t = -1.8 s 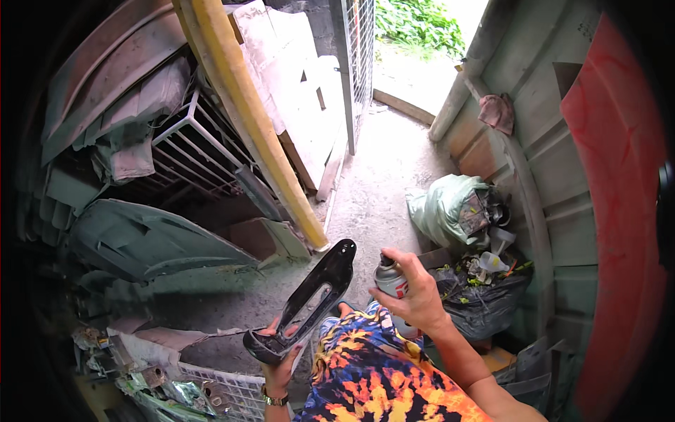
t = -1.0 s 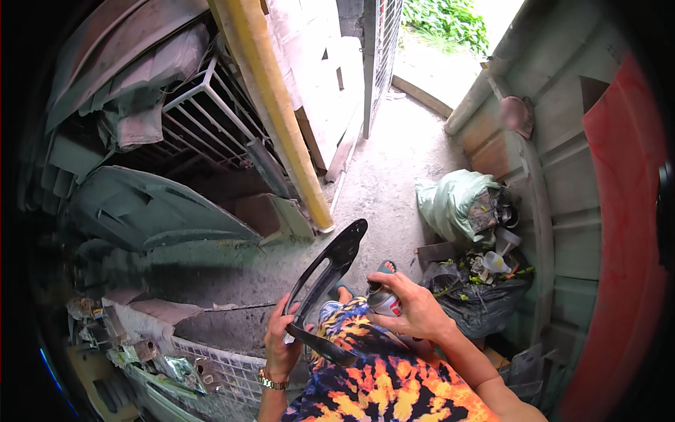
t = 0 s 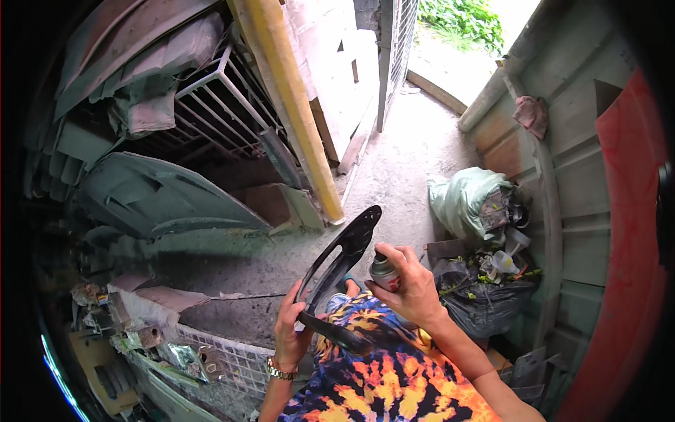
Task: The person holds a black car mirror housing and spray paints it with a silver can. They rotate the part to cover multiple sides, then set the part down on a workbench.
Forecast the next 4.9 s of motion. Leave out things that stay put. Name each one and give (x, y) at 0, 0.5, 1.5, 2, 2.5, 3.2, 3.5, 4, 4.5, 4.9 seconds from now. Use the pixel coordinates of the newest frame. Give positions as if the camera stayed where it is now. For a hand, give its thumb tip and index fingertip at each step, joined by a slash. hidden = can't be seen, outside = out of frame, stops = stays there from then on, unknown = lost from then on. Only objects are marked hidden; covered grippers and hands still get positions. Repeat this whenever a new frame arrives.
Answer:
black car mirror housing: (332, 277) (334, 275) (333, 261) (342, 263) (315, 251) (329, 264) (329, 267) (329, 269) (301, 258) (298, 257)
silver spray paint can: (388, 279) (380, 280) (354, 293) (357, 293) (459, 270) (404, 257) (361, 286) (420, 252) (429, 278) (416, 289)
left hand: (324, 316)/(303, 303) (325, 316)/(297, 301) (324, 307)/(294, 284) (326, 313)/(301, 285) (305, 303)/(275, 284) (320, 312)/(291, 296) (321, 311)/(294, 298) (319, 312)/(294, 303) (293, 304)/(268, 289) (297, 310)/(265, 294)
right hand: (370, 290)/(376, 248) (364, 294)/(368, 254) (345, 310)/(340, 269) (346, 310)/(342, 268) (451, 254)/(472, 225) (379, 253)/(400, 216) (349, 305)/(347, 263) (395, 249)/(420, 214) (408, 270)/(428, 230) (392, 283)/(405, 238)

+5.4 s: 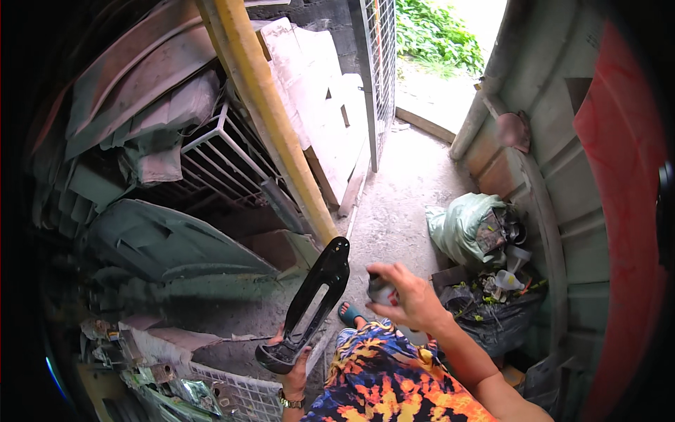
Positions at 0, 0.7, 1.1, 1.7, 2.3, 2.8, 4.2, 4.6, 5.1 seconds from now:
black car mirror housing: (311, 304) (310, 301) (312, 287) (306, 258) (393, 258) (411, 288) (367, 251) (339, 232) (311, 269)
silver spray paint can: (387, 298) (417, 300) (403, 319) (349, 366) (329, 394) (330, 383) (334, 380) (321, 396) (435, 291)
left hand: (310, 349)/(282, 336) (312, 347)/(280, 333) (318, 331)/(287, 321) (314, 299)/(286, 292) (375, 305)/(352, 282) (388, 312)/(375, 283) (349, 291)/(377, 287) (322, 277)/(348, 270) (303, 319)/(332, 304)
right hand: (370, 306)/(372, 268) (396, 304)/(417, 251) (394, 342)/(390, 283) (353, 382)/(321, 354) (383, 416)/(335, 387) (411, 323)/(386, 290) (369, 400)/(340, 357) (338, 408)/(300, 379) (456, 259)/(439, 239)

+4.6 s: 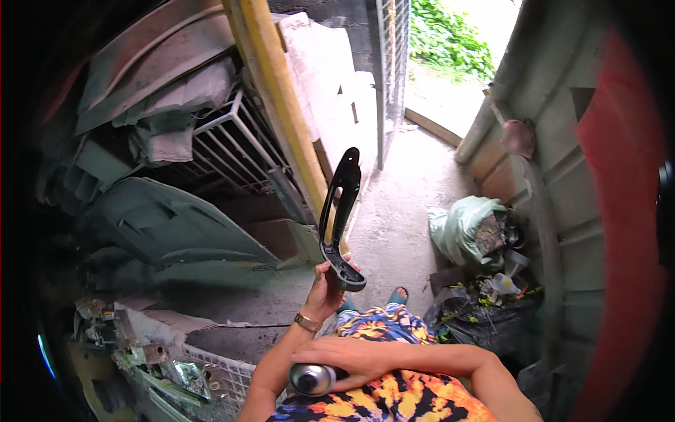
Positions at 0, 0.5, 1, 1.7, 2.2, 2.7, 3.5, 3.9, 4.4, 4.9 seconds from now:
black car mirror housing: (340, 219) (310, 254) (325, 267) (364, 273) (369, 274) (367, 274) (342, 247) (333, 208) (341, 203) (337, 216)
silver spray paint can: (313, 377) (430, 280) (402, 286) (386, 300) (395, 280) (385, 296) (385, 281) (354, 257) (383, 242) (359, 274)
left hand: (321, 262)/(347, 257) (300, 303)/(328, 291) (304, 311)/(329, 305) (327, 308)/(357, 311) (330, 306)/(363, 313) (327, 310)/(360, 314) (318, 290)/(330, 279) (308, 262)/(309, 234) (312, 260)/(313, 229) (305, 266)/(316, 243)
right hand: (329, 390)/(293, 357) (452, 249)/(436, 231) (387, 291)/(384, 250) (379, 317)/(371, 284) (388, 297)/(382, 262) (377, 314)/(370, 279) (372, 299)/(371, 256) (339, 279)/(336, 239) (361, 253)/(377, 211) (345, 292)/(341, 247)

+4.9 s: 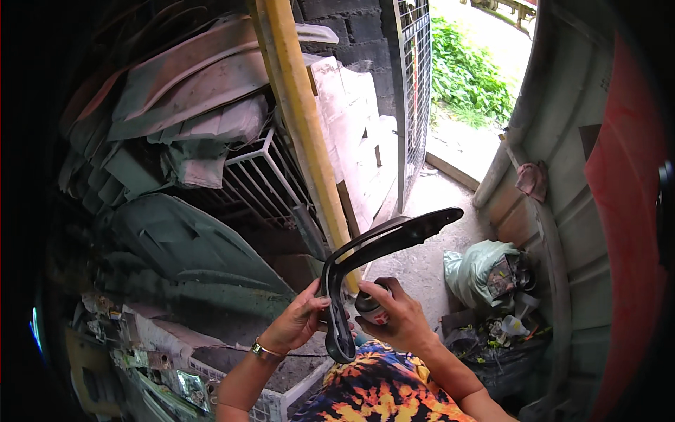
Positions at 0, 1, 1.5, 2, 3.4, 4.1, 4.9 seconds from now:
black car mirror housing: (359, 256) (365, 249) (336, 266) (293, 312) (304, 307) (323, 288) (331, 275)
silver spray paint can: (373, 308) (424, 288) (393, 328) (369, 336) (344, 289) (360, 320) (367, 305)
left hand: (326, 297)/(337, 278) (331, 294)/(336, 276) (301, 312)/(326, 310) (281, 355)/(298, 349) (281, 356)/(313, 350) (304, 327)/(323, 326) (317, 324)/(319, 306)
right hand: (359, 323)/(360, 284) (404, 278)/(429, 249) (374, 330)/(382, 290) (353, 339)/(354, 304) (330, 302)/(337, 263) (353, 339)/(346, 303) (360, 319)/(358, 283)

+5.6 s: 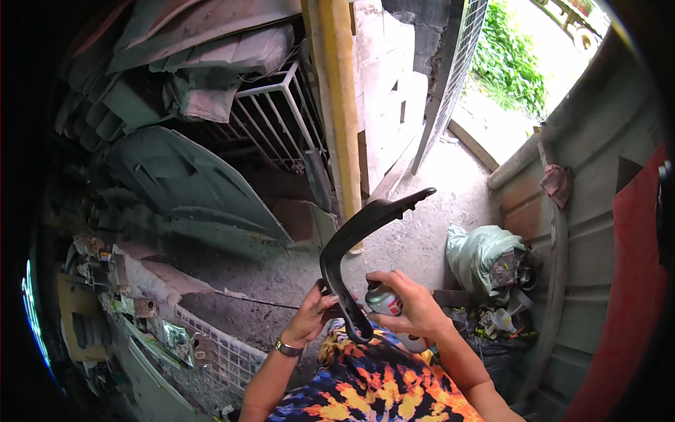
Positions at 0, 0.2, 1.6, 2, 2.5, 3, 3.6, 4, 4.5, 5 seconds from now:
black car mirror housing: (346, 243) (348, 244) (306, 278) (307, 282) (316, 286) (319, 281) (311, 278) (317, 280) (317, 282) (315, 274)
silver spray paint can: (389, 308) (385, 303) (411, 312) (338, 303) (346, 270) (381, 268) (408, 304) (354, 277) (372, 264) (397, 316)
left hand: (336, 295)/(339, 279) (338, 296)/(338, 282) (290, 326)/(329, 315) (292, 333)/(317, 320) (297, 335)/(326, 320) (296, 332)/(324, 318) (296, 324)/(329, 318) (296, 332)/(325, 319) (293, 335)/(326, 320) (296, 324)/(326, 307)
right hand: (374, 311)/(372, 272) (373, 309)/(374, 270) (397, 305)/(409, 273) (331, 321)/(322, 287) (332, 283)/(334, 245) (361, 272)/(380, 234) (392, 300)/(407, 268) (337, 290)/(344, 252) (352, 266)/(370, 229) (378, 319)/(384, 273)

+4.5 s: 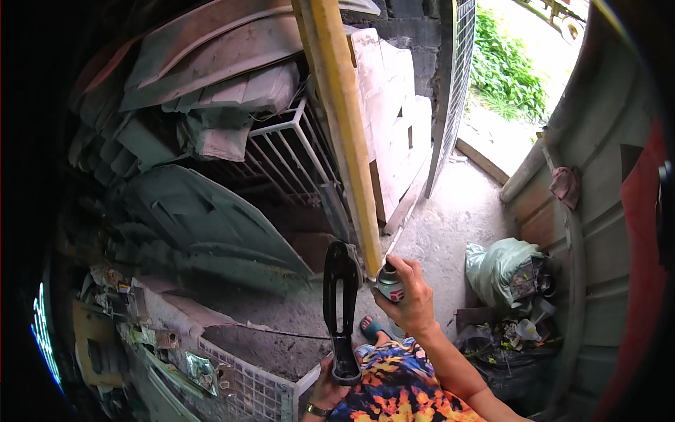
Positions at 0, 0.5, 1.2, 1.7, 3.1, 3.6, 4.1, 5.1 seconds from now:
black car mirror housing: (341, 311) (338, 304) (301, 275) (369, 250) (424, 309) (436, 298) (436, 292) (419, 278)
silver spray paint can: (392, 289) (420, 337) (422, 337) (349, 398) (346, 390) (351, 392) stops
left hand: (319, 363)/(351, 346) (322, 352)/(350, 334) (330, 313)/(325, 293) (388, 305)/(382, 281) (388, 304)/(414, 318) (398, 300)/(423, 318) (396, 290)/(409, 315) (380, 292)/(407, 299)
right hand: (373, 293)/(387, 257) (402, 341)/(404, 297) (415, 357)/(414, 313) (357, 416)/(319, 384) (494, 319)/(490, 288) (508, 292)/(496, 265) (505, 268)/(488, 245) (522, 312)/(521, 266)

